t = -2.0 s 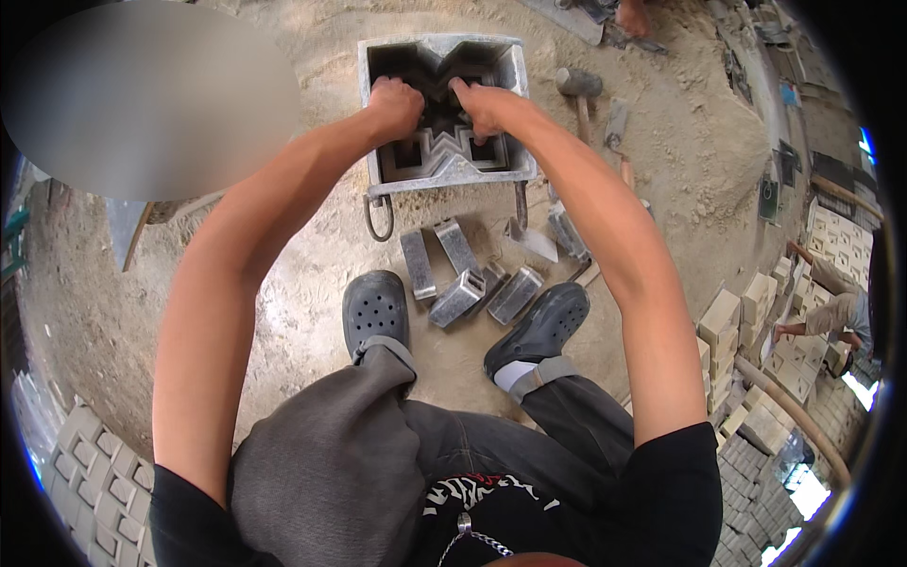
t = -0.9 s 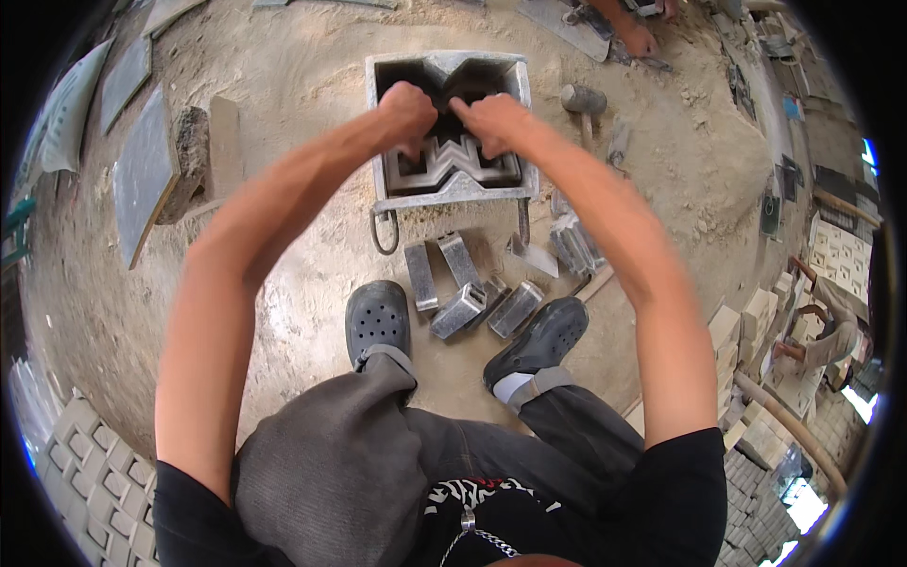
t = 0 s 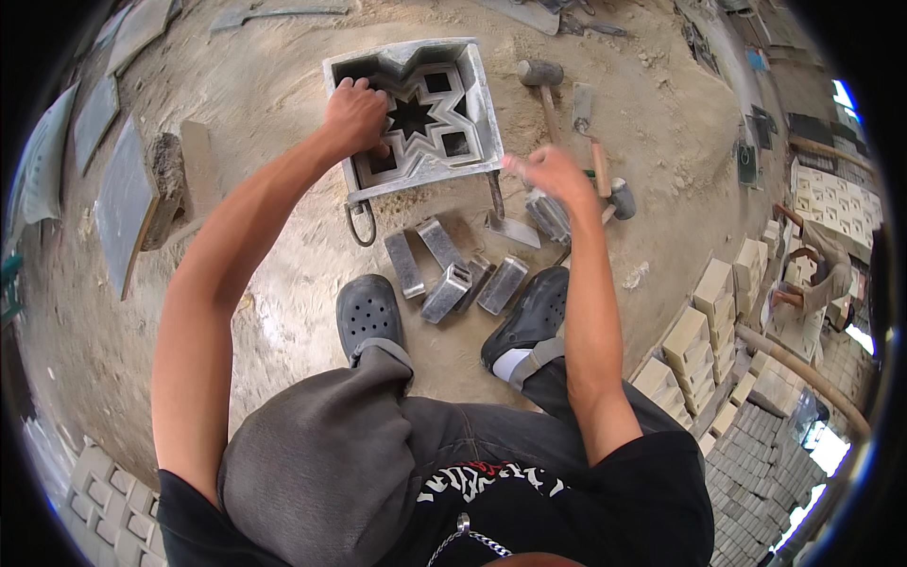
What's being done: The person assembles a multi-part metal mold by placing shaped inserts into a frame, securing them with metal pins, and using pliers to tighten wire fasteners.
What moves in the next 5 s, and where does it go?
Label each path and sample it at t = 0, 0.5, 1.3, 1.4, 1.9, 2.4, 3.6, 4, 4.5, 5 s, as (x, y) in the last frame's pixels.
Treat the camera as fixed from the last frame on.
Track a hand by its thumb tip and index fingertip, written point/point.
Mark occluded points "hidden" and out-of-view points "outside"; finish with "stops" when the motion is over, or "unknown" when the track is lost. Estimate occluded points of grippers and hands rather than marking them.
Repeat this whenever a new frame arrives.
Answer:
metal loop-handled screw pin: (497, 196) (484, 187) (488, 179) (492, 180) (495, 196) stops
left hand: (381, 152)/(370, 111) (378, 154)/(368, 112) (378, 153)/(369, 111) (378, 156)/(370, 113) (380, 156)/(369, 114) (383, 154)/(374, 114) (380, 155)/(378, 123) (376, 137)/(375, 124) (375, 132)/(373, 128) (373, 131)/(373, 132)
right hand: (494, 162)/(526, 160) (468, 184)/(489, 194) (467, 182)/(488, 182) (465, 188)/(482, 189) (420, 215)/(454, 214) (334, 220)/(340, 219) (338, 221)/(355, 224) (455, 138)/(461, 140) (438, 123)/(417, 114) (423, 118)/(414, 109)

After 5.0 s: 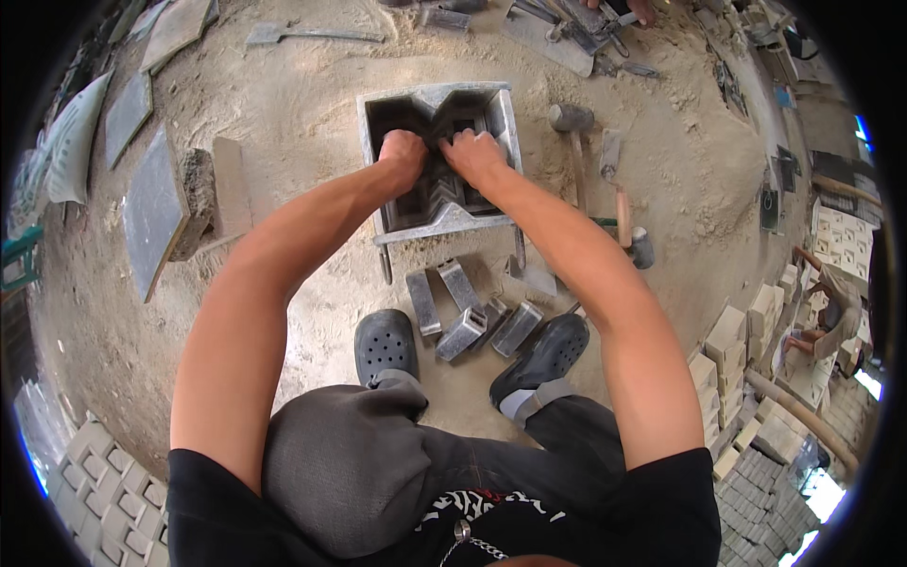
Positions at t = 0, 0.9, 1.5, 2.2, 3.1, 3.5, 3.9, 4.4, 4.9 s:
metal loop-handled screw pin: (520, 248) (520, 248) (520, 248) (518, 231) hidden hidden hidden hidden (519, 230)
left hand: (404, 164)/(404, 165) (410, 171)/(409, 166) (409, 188)/(411, 180) (502, 205)/(508, 160) (522, 221)/(516, 196) (524, 225)/(521, 199) (519, 219)/(515, 195) (522, 226)/(519, 199) (529, 224)/(524, 197)
right hand: (455, 156)/(447, 144) (485, 172)/(474, 127) (475, 178)/(468, 171) (503, 227)/(512, 219) (491, 234)/(516, 222) (502, 233)/(514, 225) (489, 225)/(502, 222) (496, 226)/(504, 231) (501, 223)/(514, 236)

